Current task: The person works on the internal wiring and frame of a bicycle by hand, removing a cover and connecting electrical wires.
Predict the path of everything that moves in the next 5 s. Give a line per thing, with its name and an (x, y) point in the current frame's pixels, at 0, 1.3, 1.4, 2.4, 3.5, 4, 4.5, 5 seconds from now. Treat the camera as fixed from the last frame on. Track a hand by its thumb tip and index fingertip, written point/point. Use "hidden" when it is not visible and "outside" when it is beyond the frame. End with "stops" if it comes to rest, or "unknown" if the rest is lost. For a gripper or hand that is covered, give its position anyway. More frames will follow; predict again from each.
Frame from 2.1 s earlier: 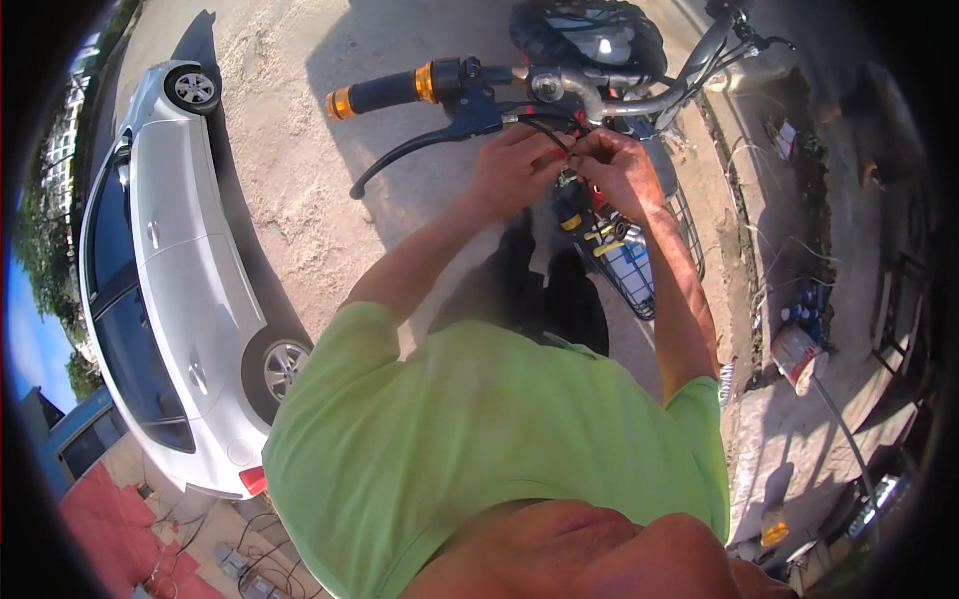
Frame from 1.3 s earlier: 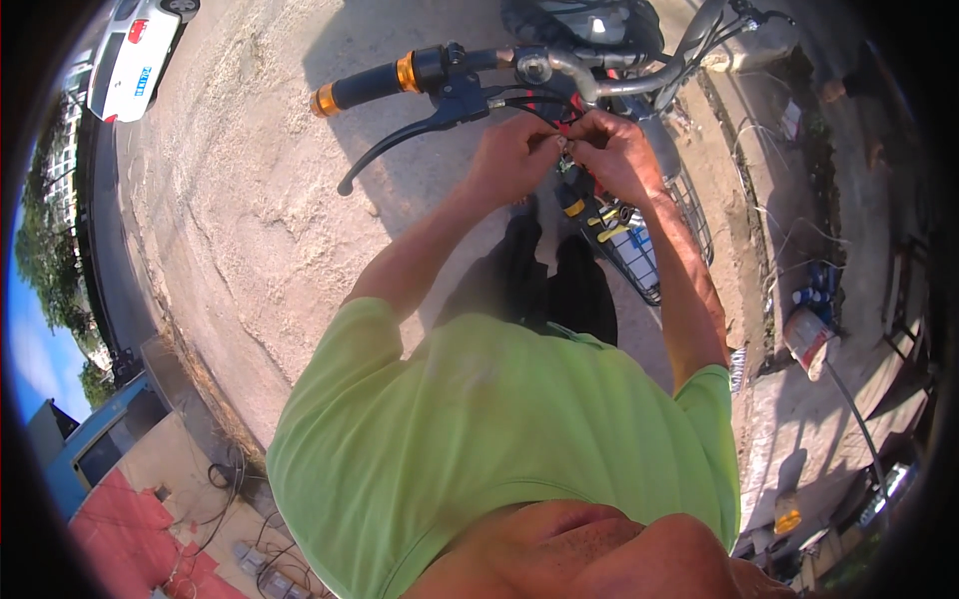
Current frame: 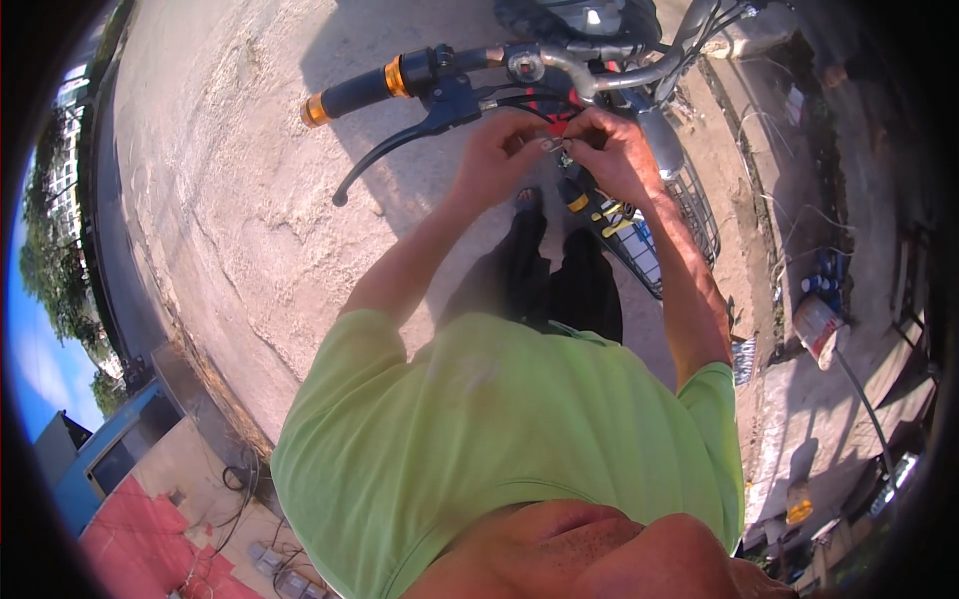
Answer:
left hand: (545, 140)/(546, 130) (552, 139)/(552, 137) (552, 137)/(554, 139) (558, 145)/(556, 142) (557, 149)/(564, 140) (557, 141)/(552, 136) (548, 144)/(547, 144) (558, 143)/(558, 145)

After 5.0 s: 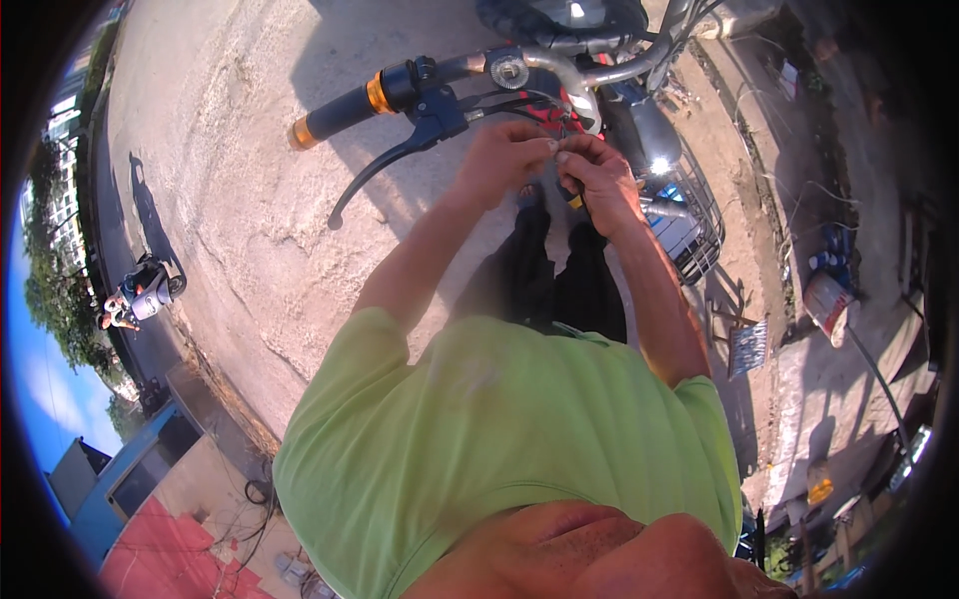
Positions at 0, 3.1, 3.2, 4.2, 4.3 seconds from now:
right hand: (560, 154)/(560, 149) (570, 152)/(569, 145) (573, 154)/(574, 149) stops

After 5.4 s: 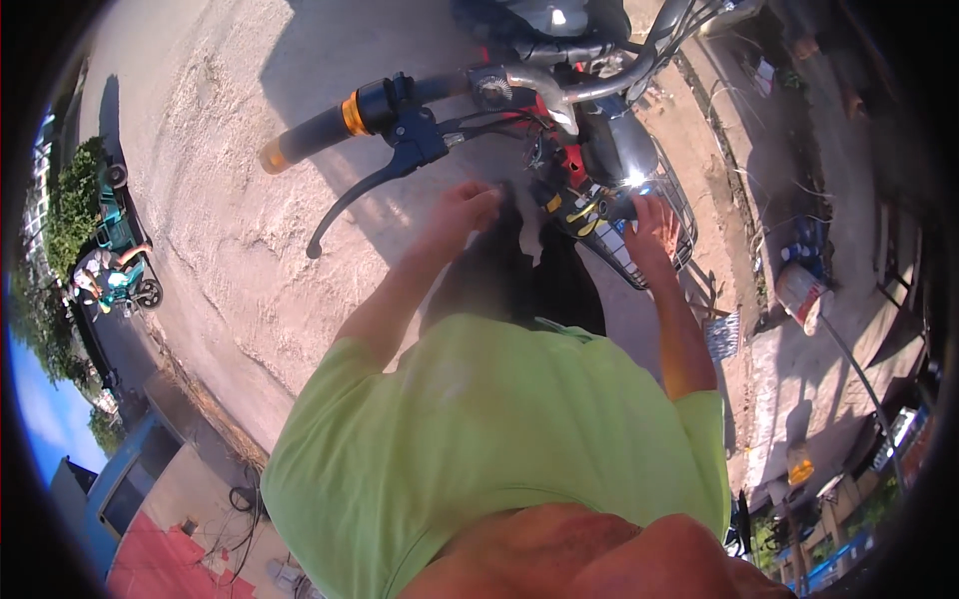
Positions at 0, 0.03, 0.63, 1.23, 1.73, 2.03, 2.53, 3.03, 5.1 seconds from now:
black throttle grip: (622, 207) (621, 207) (570, 287) (563, 284) (556, 259) (540, 255) (534, 258) (561, 277) (638, 233)
left hand: (492, 195)/(494, 198) (496, 197)/(497, 200) (540, 292)/(561, 257) (542, 276)/(559, 258) (535, 242)/(541, 243) (517, 237)/(524, 236) (520, 257)/(535, 238) (551, 265)/(568, 238) (653, 260)/(641, 252)
right hand: (631, 225)/(635, 193) (630, 223)/(633, 192) (596, 320)/(587, 307) (571, 298)/(564, 289) (555, 281)/(571, 264) (542, 274)/(555, 265) (536, 291)/(540, 272) (557, 297)/(556, 290) (659, 117)/(651, 110)

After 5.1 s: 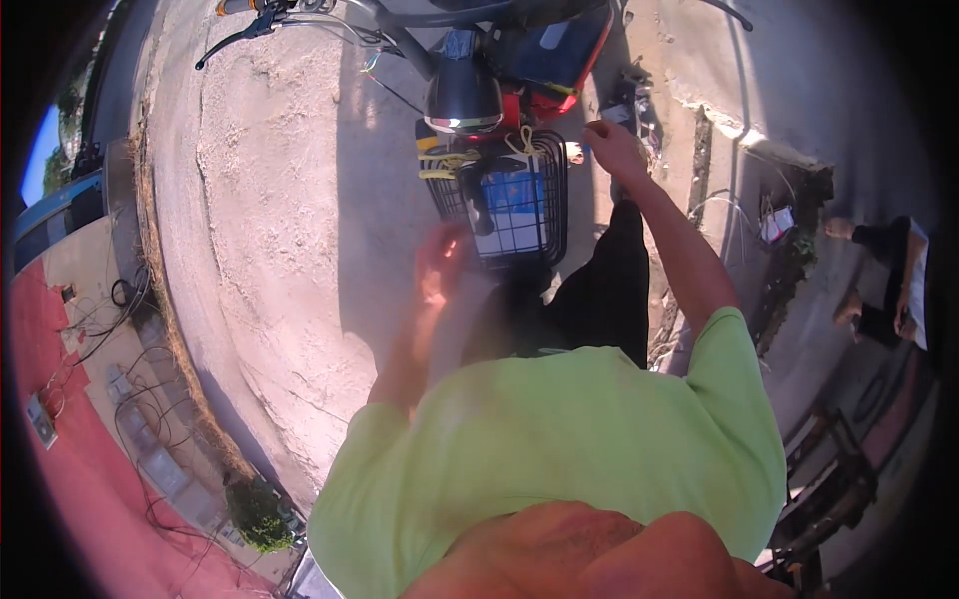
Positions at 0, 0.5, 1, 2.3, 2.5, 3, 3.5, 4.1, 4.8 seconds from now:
left hand: (465, 238)/(462, 225) (571, 183)/(568, 179) (546, 103)/(559, 107) (542, 112)/(550, 109) (546, 109)/(554, 108) (542, 100)/(552, 101) (538, 101)/(527, 110) (526, 107)/(519, 104) (530, 107)/(527, 108)
right hand: (585, 132)/(588, 127) (548, 121)/(547, 128) (558, 102)/(560, 106) (570, 111)/(573, 110) (585, 102)/(585, 105) (551, 95)/(551, 97) (559, 103)/(559, 106) (539, 96)/(540, 102) (542, 98)/(546, 104)

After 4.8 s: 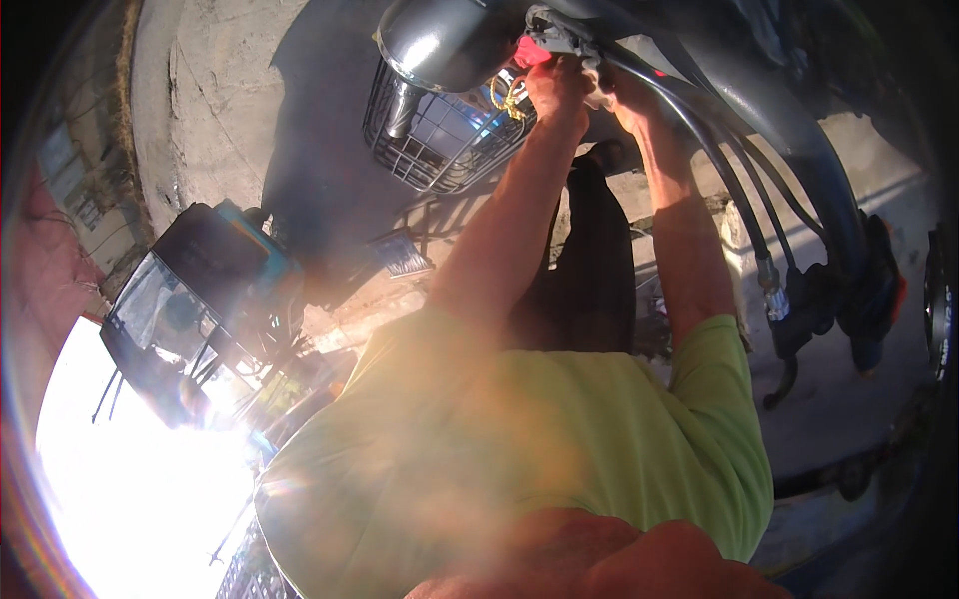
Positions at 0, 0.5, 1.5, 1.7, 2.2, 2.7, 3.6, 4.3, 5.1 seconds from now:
left hand: (578, 56)/(573, 55) (559, 51)/(566, 47) (572, 61)/(575, 61) (566, 53)/(575, 54) (566, 52)/(571, 54) (567, 50)/(572, 54) (560, 60)/(570, 60) (602, 90)/(600, 93) (416, 128)/(422, 108)
right hand: (601, 63)/(599, 69) (593, 63)/(591, 62) (594, 75)/(595, 67) (596, 75)/(598, 65) (594, 67)/(603, 52) (592, 72)/(592, 61) (597, 72)/(592, 60) (628, 85)/(626, 74) (498, 213)/(487, 205)

